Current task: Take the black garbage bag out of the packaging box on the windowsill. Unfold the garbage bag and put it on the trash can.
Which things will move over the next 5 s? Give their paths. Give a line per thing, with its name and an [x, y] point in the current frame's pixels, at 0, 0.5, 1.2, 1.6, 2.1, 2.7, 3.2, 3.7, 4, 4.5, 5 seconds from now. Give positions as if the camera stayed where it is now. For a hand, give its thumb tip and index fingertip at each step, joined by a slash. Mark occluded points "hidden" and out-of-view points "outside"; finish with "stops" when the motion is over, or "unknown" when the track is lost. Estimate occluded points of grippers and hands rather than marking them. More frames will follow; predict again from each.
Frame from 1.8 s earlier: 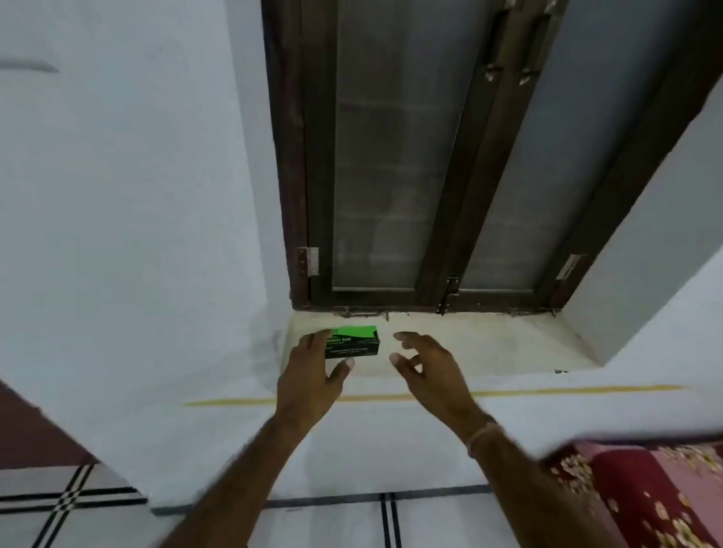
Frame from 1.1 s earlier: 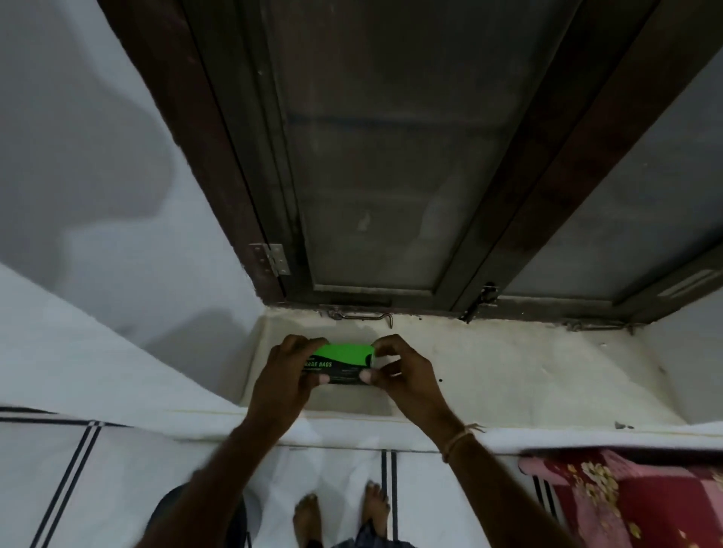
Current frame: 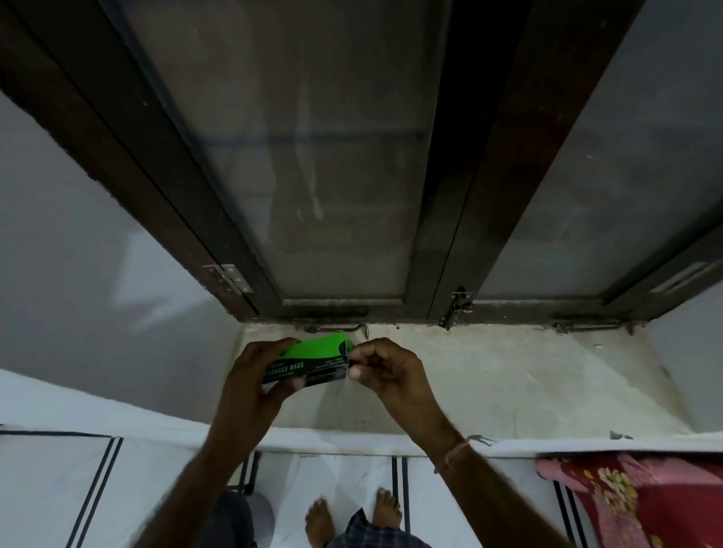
green and black garbage bag box: [305, 362] [305, 366] [305, 334] [292, 359] [292, 367] stops
roll of black garbage bags: hidden hidden hidden [390, 348] [338, 364] [333, 402] [338, 402] [334, 408] [336, 407] [328, 405] [324, 413]
left hand: [306, 380]/[295, 341] [297, 383]/[298, 346] [289, 351]/[304, 304] [287, 380]/[279, 346] [339, 359]/[344, 352] [328, 372]/[343, 361] [327, 370]/[354, 367] [334, 374]/[354, 367] [337, 368]/[356, 364] [330, 373]/[350, 368] [310, 374]/[337, 367]
right hand: [351, 371]/[351, 356] [341, 386]/[343, 364] [346, 357]/[342, 339] [414, 365]/[411, 361] [360, 381]/[364, 378] [373, 372]/[354, 368] [368, 361]/[360, 371] [362, 351]/[358, 376] [371, 357]/[350, 359] [371, 358]/[367, 365] [356, 358]/[359, 378]

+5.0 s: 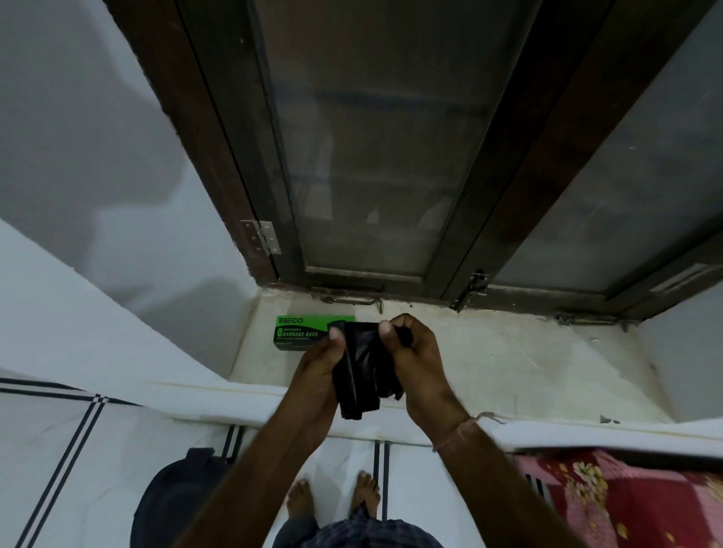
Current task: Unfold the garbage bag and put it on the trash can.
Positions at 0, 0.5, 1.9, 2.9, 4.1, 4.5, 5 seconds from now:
roll of black garbage bags: [347, 371] [313, 363] [276, 383] [309, 385] [340, 364] [343, 377] [339, 384]
black garbage bag: hidden hidden [323, 400] [341, 393] [389, 396] [377, 409] [372, 420]
left hand: [336, 333]/[360, 331] [308, 322]/[332, 327] [275, 341]/[308, 342] [301, 344]/[324, 339] [327, 329]/[338, 331] [331, 331]/[339, 340] [328, 337]/[340, 345]
right hand: [381, 322]/[382, 342] [337, 321]/[343, 342] [331, 348]/[330, 354] [329, 339]/[319, 337] [369, 348]/[365, 363] [372, 352]/[368, 375] [376, 358]/[363, 380]

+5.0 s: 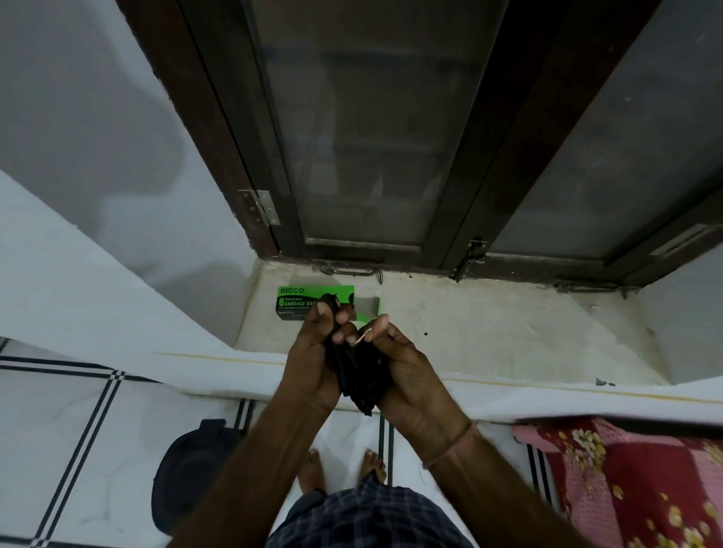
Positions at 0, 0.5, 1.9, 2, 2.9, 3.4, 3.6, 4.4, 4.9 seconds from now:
green and black garbage bag box: [315, 302] [315, 302] [318, 302] [318, 303] [340, 300] [336, 309] [336, 308] [327, 309] [320, 309]
roll of black garbage bags: [338, 345] [329, 341] [400, 304] [397, 307] hidden hidden hidden hidden hidden
black garbage bag: [369, 376] [369, 367] [421, 354] [418, 353] [395, 344] [399, 355] [399, 356] [369, 356] [350, 387]
left hand: [326, 300]/[338, 308] [316, 300]/[330, 305] [314, 326]/[303, 283] [311, 322]/[308, 288] [337, 319]/[322, 289] [331, 327]/[318, 295] [330, 330]/[318, 295] [316, 327]/[313, 293] [339, 359]/[336, 361]
right hand: [372, 319]/[360, 339] [368, 303]/[359, 324] [425, 309]/[414, 304] [419, 309]/[410, 304] [390, 297]/[398, 284] [389, 310]/[414, 288] [390, 307]/[391, 290] [355, 317]/[362, 292] [361, 326]/[333, 328]

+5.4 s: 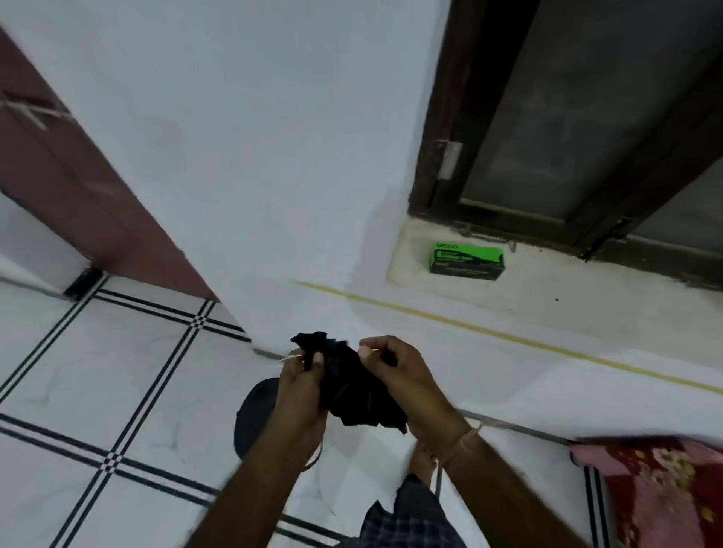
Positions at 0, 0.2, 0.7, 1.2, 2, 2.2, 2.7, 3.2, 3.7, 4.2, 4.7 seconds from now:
black garbage bag: [355, 386] [262, 458] outside outside outside outside outside outside outside outside outside
left hand: [320, 348]/[333, 350] [246, 420]/[255, 425] [23, 530]/[72, 521] outside outside outside outside outside outside outside outside
right hand: [361, 350]/[359, 351] [269, 406]/[272, 404] [103, 541]/[120, 533] outside outside outside outside outside outside outside outside

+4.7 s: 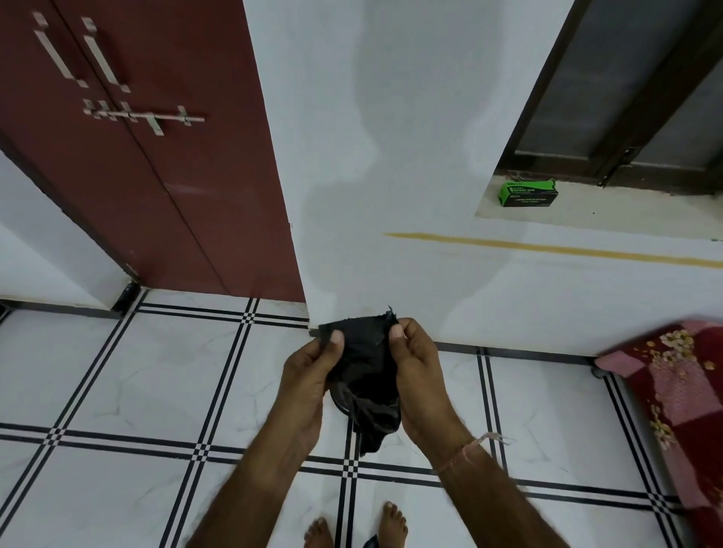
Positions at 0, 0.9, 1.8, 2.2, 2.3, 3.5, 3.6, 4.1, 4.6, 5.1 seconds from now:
black garbage bag: [366, 373] [383, 365] [402, 400] [393, 392] [395, 390] [439, 369] [441, 361] [416, 348] [366, 374] [384, 394]
left hand: [341, 332]/[358, 330] [367, 338]/[359, 356] [385, 339]/[390, 341] [387, 337]/[396, 338] [386, 334]/[396, 335] [430, 339]/[435, 349] [429, 332]/[424, 344] [356, 331]/[385, 330] [263, 364]/[273, 354] [335, 322]/[358, 346]
right hand: [394, 319]/[378, 338] [411, 326]/[404, 327] [403, 335]/[395, 340] [399, 333]/[393, 342] [403, 328]/[396, 340] [438, 264]/[441, 275] [452, 274]/[458, 287] [456, 320]/[449, 333] [474, 324]/[446, 336] [391, 360]/[398, 366]

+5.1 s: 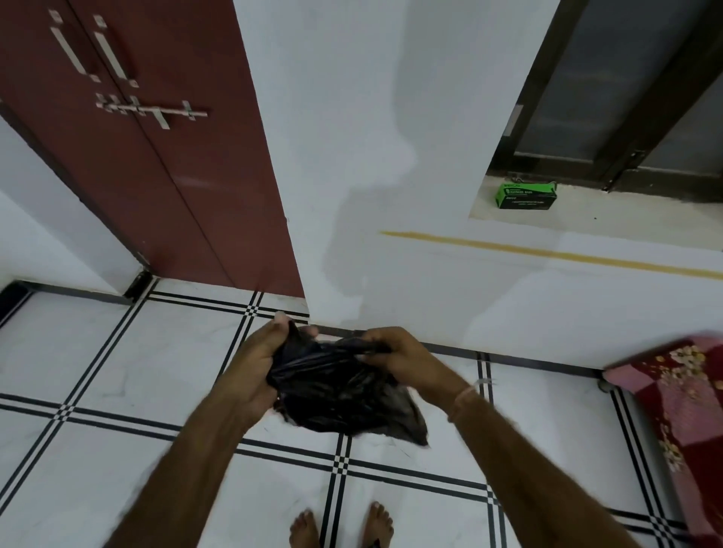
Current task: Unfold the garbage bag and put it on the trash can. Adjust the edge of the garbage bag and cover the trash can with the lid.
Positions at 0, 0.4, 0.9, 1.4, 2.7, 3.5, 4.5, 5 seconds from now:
black garbage bag: [341, 386] [350, 402] [346, 359] [346, 437] [329, 377] [358, 368] [364, 376] [358, 376]
left hand: [294, 312]/[316, 337] [269, 394]/[267, 391] [267, 312]/[280, 311] [293, 385]/[300, 384] [303, 378]/[294, 339] [350, 383]/[338, 361] [347, 389]/[351, 367] [325, 364]/[325, 360]
right hand: [355, 354]/[362, 361] [412, 354]/[398, 352] [406, 310]/[388, 299] [397, 372]/[384, 360] [360, 370]/[380, 328] [374, 372]/[389, 350] [396, 378]/[395, 373] [403, 367]/[401, 364]

